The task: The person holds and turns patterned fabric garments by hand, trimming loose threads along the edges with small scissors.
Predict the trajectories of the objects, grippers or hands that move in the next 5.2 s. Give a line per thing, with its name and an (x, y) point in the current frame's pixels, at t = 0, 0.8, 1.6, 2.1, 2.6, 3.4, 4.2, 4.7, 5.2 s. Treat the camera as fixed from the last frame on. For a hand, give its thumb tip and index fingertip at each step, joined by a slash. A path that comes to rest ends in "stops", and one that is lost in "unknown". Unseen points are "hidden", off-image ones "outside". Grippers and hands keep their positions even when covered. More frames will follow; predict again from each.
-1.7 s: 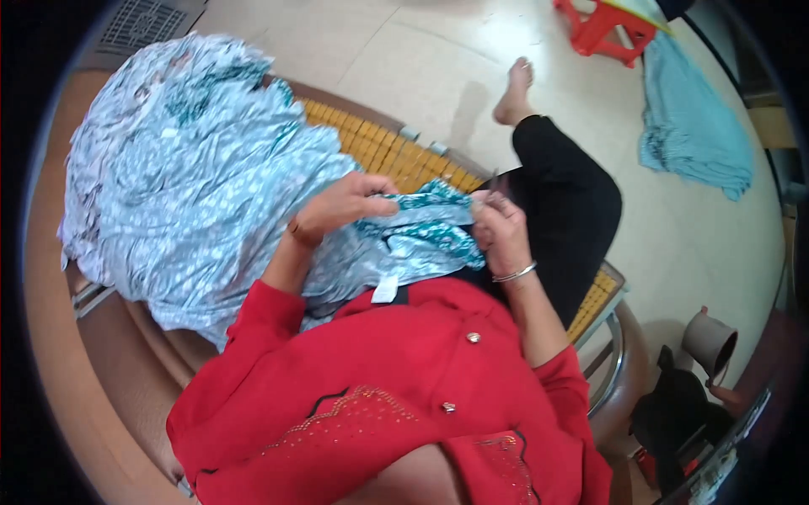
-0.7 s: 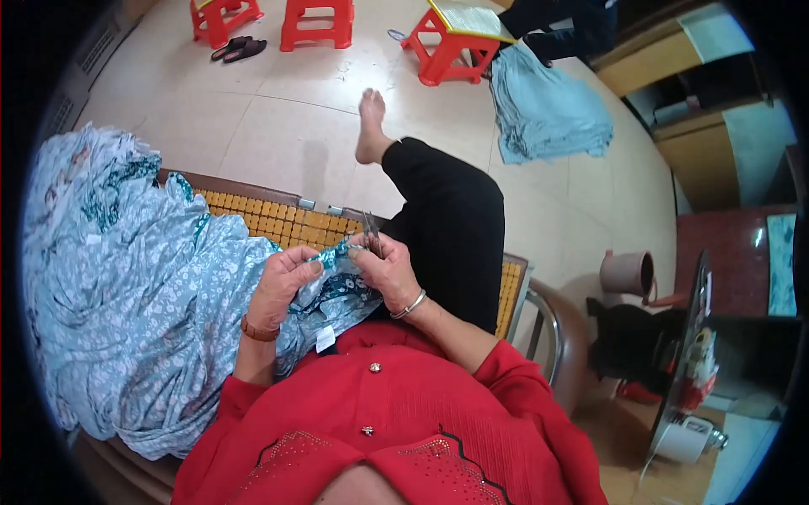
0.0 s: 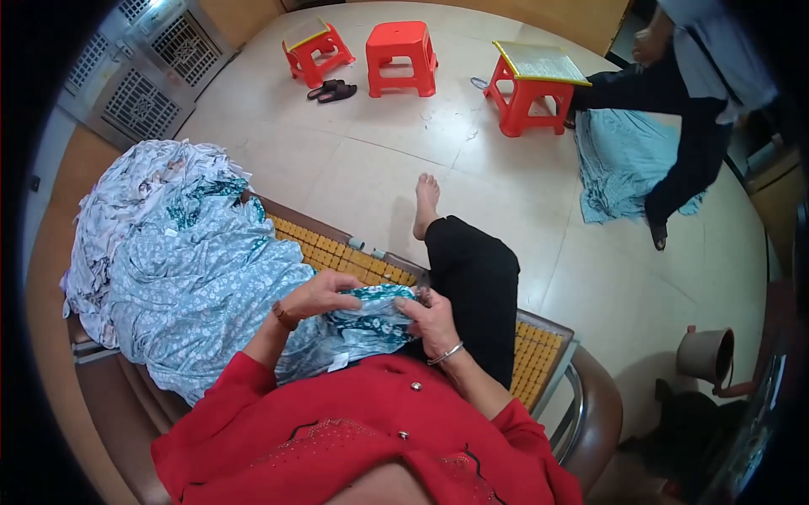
small metal thread scissors: (422, 290) (423, 289) (390, 283) (390, 286) (393, 286) (398, 287) (386, 273) stops
light blue floral garment with teal trim: (341, 328) (349, 341) (337, 331) (341, 327) (359, 315) (306, 304) (312, 304) (321, 297) (314, 297)
left hand: (355, 305)/(360, 302) (393, 313)/(383, 310) (372, 273)/(382, 276) (365, 271)/(379, 276) (370, 304)/(383, 295) (395, 300)/(403, 300) (385, 277)/(391, 284) (382, 278)/(390, 283) unknown
right hand: (397, 304)/(402, 299) (398, 308)/(402, 304) (375, 299)/(383, 299) (376, 298)/(380, 300) (395, 296)/(394, 290) (394, 292)/(406, 274) (286, 403)/(299, 397) (266, 386)/(272, 374) unknown

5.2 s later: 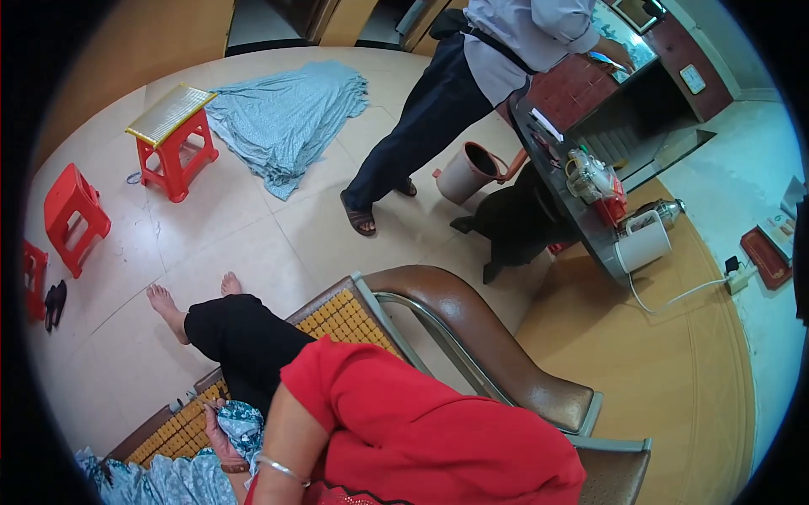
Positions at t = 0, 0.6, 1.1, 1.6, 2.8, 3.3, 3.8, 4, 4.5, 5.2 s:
small metal thread scissors: (205, 402) (203, 402) (206, 380) (191, 334) (177, 267) (178, 265) (174, 269) (175, 267) (169, 278) (162, 292)
light blue floral garment with teal trim: (204, 468) (198, 471) (199, 435) stops

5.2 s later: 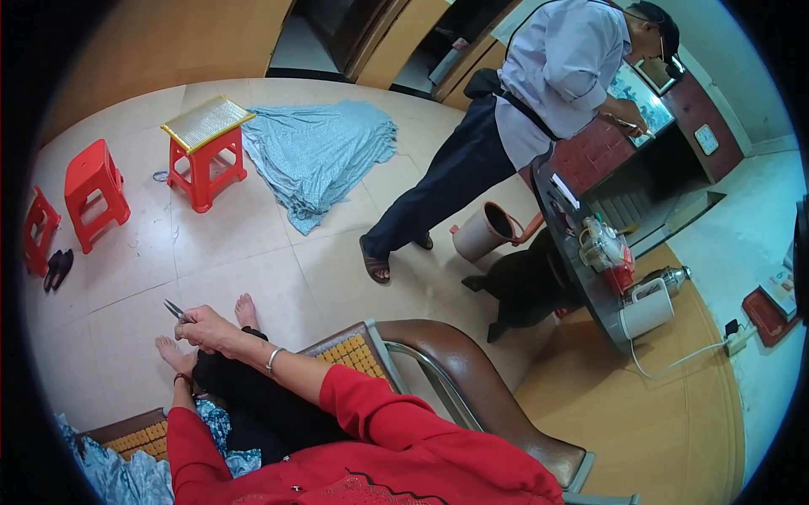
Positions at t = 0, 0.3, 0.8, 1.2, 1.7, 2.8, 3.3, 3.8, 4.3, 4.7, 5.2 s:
small metal thread scissors: (185, 306) (181, 312) (177, 315) (175, 314) (173, 317) (188, 312) stops
left hand: (163, 344)/(158, 328) (162, 346)/(159, 333) (155, 342)/(160, 330) (162, 340)/(158, 331) (180, 338)/(157, 332) (140, 392)/(143, 404) stops

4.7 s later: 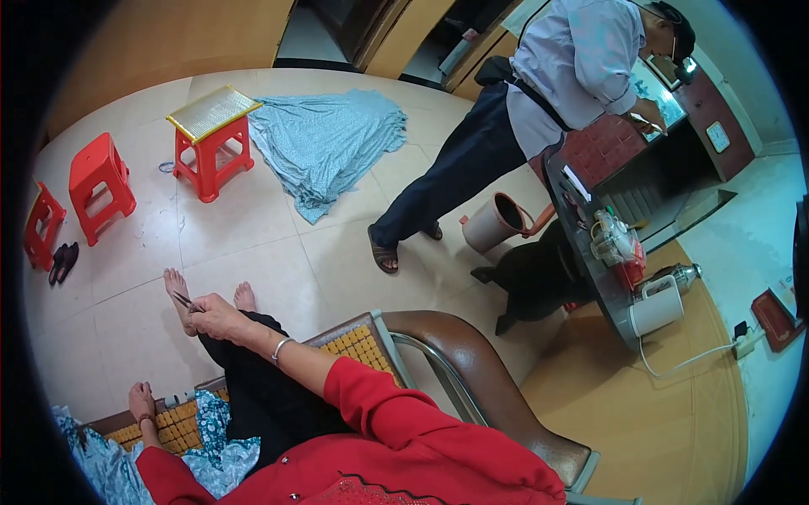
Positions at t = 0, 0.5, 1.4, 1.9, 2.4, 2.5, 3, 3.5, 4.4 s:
small metal thread scissors: (187, 303) (186, 304) (181, 305) (176, 293) (186, 296) (188, 297) (173, 312) (164, 335) (157, 353)
light blue floral garment with teal trim: (224, 461) (224, 461) (224, 461) (224, 461) (224, 461) (224, 461) outside outside outside
left hand: (143, 384)/(145, 394) (143, 385)/(145, 394) (144, 386)/(146, 394) (148, 388)/(152, 401) (164, 396)/(169, 399) (175, 409)/(177, 409) (217, 454)/(223, 460) (217, 447)/(223, 450) (184, 466)/(179, 458)
right hand: (190, 322)/(196, 324) (190, 323)/(196, 327) (183, 322)/(183, 327) (176, 306)/(176, 313) unknown

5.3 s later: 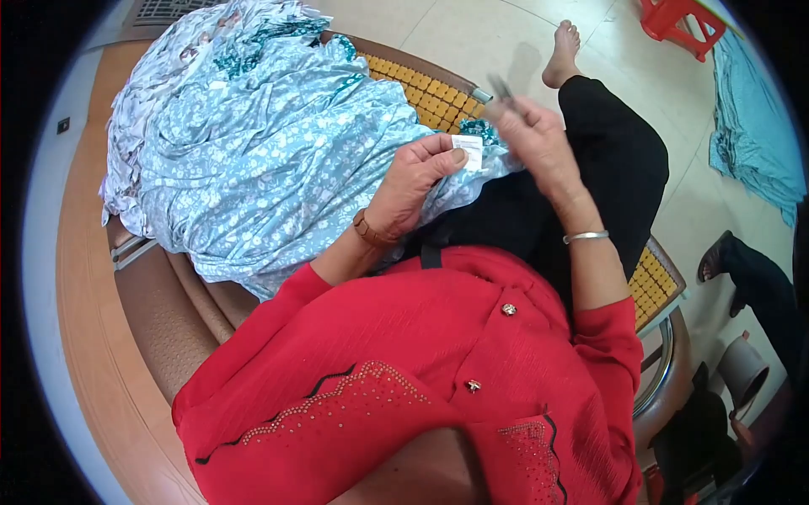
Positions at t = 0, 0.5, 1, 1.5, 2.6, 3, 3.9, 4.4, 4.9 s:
small metal thread scissors: (503, 93) (498, 101) (491, 110) (512, 92) (514, 98) (503, 107) (507, 91) (510, 129) (486, 125)
light blue floral garment with teal trim: (354, 183) (399, 183) (396, 177) (399, 182) (362, 177) (361, 178) (349, 177) (362, 175) (354, 177)
left hand: (459, 157)/(466, 152) (390, 125)/(404, 121) (350, 94)/(363, 88) (421, 118)/(422, 105) (445, 108)/(448, 109) (445, 107)/(451, 111) (451, 107)/(454, 129) (461, 120)/(467, 135) (440, 102)/(451, 110)
right hand: (500, 104)/(494, 119) (493, 113)/(493, 131) (480, 128)/(474, 117) (493, 117)/(490, 111) (483, 129)/(486, 121) (481, 136)/(484, 131) (506, 112)/(505, 100) (488, 141)/(483, 124) (492, 135)/(493, 112)

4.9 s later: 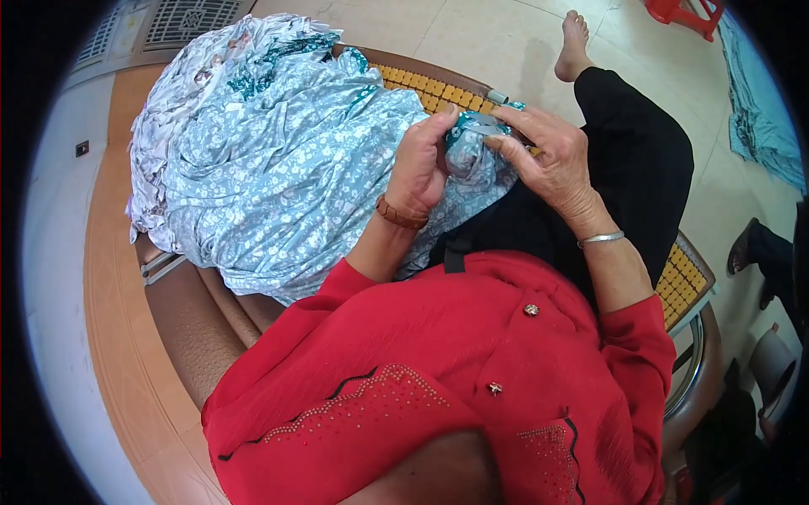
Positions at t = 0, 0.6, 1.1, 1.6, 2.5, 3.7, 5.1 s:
small metal thread scissors: (496, 129) (499, 123) (514, 114) (518, 108) (553, 80) (573, 73) (539, 90)
light blue floral garment with teal trim: (369, 189) (371, 191) (373, 191) (376, 191) (393, 219) (397, 178) (400, 183)
left hand: (449, 109)/(461, 116) (460, 116)/(471, 126) (467, 119)/(483, 131) (483, 142)/(490, 147) (433, 163)/(433, 176) (502, 125)/(499, 128) (506, 137)/(512, 135)
right hand: (503, 138)/(502, 114) (502, 134)/(502, 116) (493, 143)/(492, 136) (498, 137)/(505, 136) (534, 93)/(533, 108) (555, 83)/(544, 98) (518, 111)/(517, 110)

